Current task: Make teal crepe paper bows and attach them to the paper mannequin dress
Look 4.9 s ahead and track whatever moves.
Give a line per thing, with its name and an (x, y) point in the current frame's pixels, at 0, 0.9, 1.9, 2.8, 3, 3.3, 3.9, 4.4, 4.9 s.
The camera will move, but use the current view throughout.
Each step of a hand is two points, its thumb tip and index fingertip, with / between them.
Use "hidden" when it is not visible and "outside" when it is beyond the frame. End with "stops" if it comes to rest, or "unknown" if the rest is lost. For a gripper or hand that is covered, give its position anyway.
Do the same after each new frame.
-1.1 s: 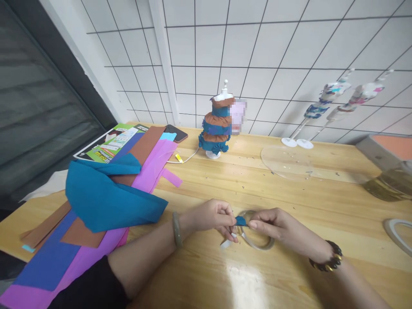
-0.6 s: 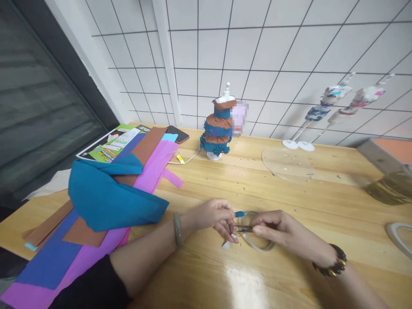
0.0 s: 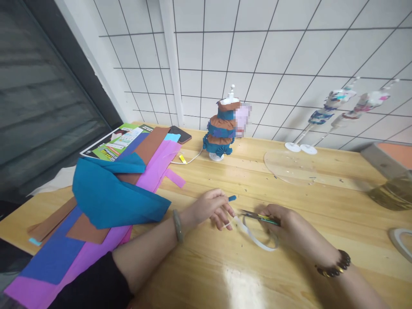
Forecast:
teal crepe paper bow: (231, 199) (234, 200) (243, 219) (241, 220) (244, 217) (246, 213) (239, 206) (244, 208) (244, 212)
yellow and black thread snips: (264, 218) (289, 196) (294, 196) stops
thin roll of double-sided tape: (260, 232) (277, 218) stops
left hand: (231, 197)/(226, 202) (234, 200)/(230, 204) (244, 217)/(244, 226) (234, 201)/(241, 225) (235, 198)/(244, 220) (248, 222)/(244, 218) (244, 217)/(238, 210) (244, 221)/(237, 211) (242, 214)/(237, 208)
right hand: (264, 221)/(259, 221) (280, 199)/(282, 187) (249, 219)/(242, 209) (243, 223)/(241, 224) (245, 216)/(243, 222) (246, 212)/(245, 219) (245, 213)/(245, 198) stops

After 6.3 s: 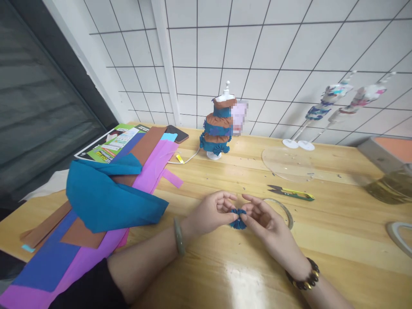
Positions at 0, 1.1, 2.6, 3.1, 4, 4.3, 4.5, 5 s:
left hand: (241, 218)/(238, 202) (239, 211)/(234, 195) (241, 216)/(235, 196) (238, 212)/(234, 194) (238, 214)/(236, 191) (236, 209)/(231, 188) (236, 207)/(229, 188) (241, 213)/(236, 195)

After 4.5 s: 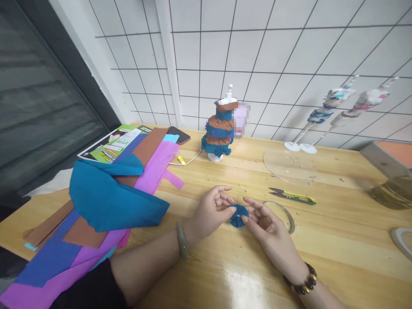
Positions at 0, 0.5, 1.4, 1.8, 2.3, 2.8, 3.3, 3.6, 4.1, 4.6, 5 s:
left hand: (237, 210)/(231, 190) (243, 216)/(238, 198) (243, 218)/(238, 199) (241, 213)/(234, 194) (241, 213)/(234, 194) (241, 225)/(241, 196) (235, 205)/(229, 181) (222, 147)/(211, 123) (232, 107)/(226, 90) (230, 111)/(225, 88) (228, 117)/(216, 91)

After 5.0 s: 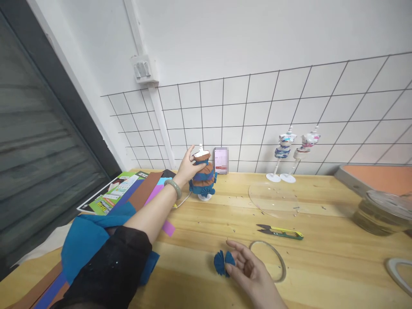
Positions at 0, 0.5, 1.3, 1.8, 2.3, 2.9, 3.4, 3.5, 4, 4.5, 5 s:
teal crepe paper bow: (224, 263) (238, 236) (221, 197) (222, 195) stops
mini mannequin in teal and brown paper dress: (203, 174) (217, 199) (220, 204) stops
left hand: (206, 165)/(195, 145) (221, 185)/(208, 156) (224, 196)/(206, 164) (220, 197)/(207, 164) (220, 198)/(211, 165) (222, 198)/(213, 166) (222, 198)/(213, 166) (223, 199)/(215, 166) stops
right hand: (227, 263)/(226, 244) (241, 240)/(244, 230) (227, 200)/(225, 197) (228, 197)/(229, 194) (229, 195)/(231, 190) stops

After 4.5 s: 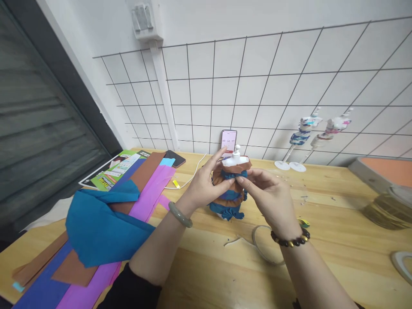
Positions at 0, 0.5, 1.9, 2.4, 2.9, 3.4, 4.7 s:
mini mannequin in teal and brown paper dress: (230, 186) (230, 186) (229, 185) (230, 186) (232, 185) (248, 190) (249, 194)
left hand: (234, 180)/(230, 147) (235, 181)/(230, 148) (230, 178)/(231, 148) (230, 179)/(230, 148) (235, 181)/(230, 146) (258, 196)/(249, 157) (244, 186)/(239, 152)
right hand: (238, 178)/(240, 175) (239, 179)/(240, 174) (238, 179)/(237, 172) (239, 178)/(237, 172) (262, 168)/(259, 164) (273, 171)/(278, 167) (278, 169)/(282, 166)

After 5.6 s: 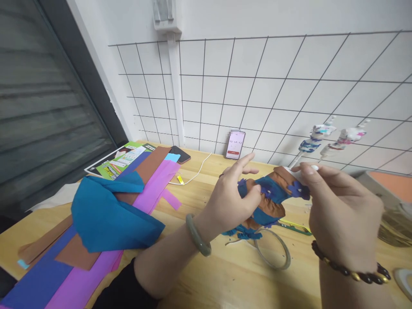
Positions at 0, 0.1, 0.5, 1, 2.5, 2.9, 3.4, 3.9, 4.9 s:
mini mannequin in teal and brown paper dress: (264, 202) (263, 203) (263, 207) (261, 212) (263, 211) (262, 211) (261, 208) (259, 212) (258, 213)
left hand: (256, 187)/(259, 156) (253, 184)/(258, 159) (254, 191)/(263, 165) (261, 202)/(264, 158) (256, 193)/(261, 198) (256, 193)/(261, 195) (255, 192)/(269, 192) (255, 195)/(265, 192) (258, 196)/(259, 194)
right hand: (304, 167)/(302, 168) (306, 166)/(302, 167) (302, 168)/(297, 164) (295, 173)/(289, 164) stops

